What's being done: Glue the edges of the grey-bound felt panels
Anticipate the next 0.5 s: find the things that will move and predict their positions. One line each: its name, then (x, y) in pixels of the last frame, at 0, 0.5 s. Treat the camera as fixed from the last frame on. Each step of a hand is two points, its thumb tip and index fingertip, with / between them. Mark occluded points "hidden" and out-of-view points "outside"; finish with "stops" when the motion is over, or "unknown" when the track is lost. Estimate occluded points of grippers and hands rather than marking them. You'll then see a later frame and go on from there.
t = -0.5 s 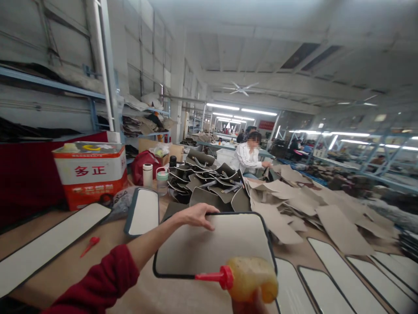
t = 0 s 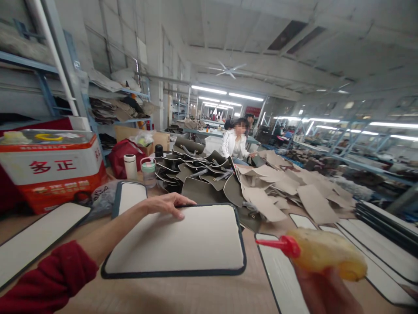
grey-bound white felt panel: (180, 241) (163, 270)
glue squeeze bottle with red nozzle: (319, 252) (300, 243)
left hand: (186, 219)/(199, 208) (168, 235)/(190, 223)
right hand: (328, 258)/(322, 236) (304, 251)/(304, 225)

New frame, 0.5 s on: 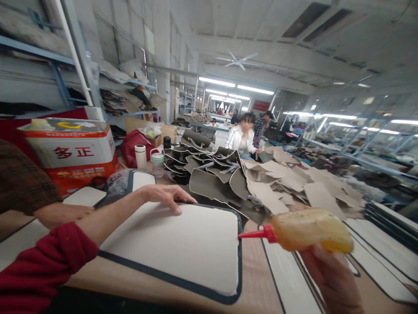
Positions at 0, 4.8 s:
grey-bound white felt panel: (176, 246) (199, 241)
left hand: (181, 216)/(199, 208) (203, 210)/(208, 202)

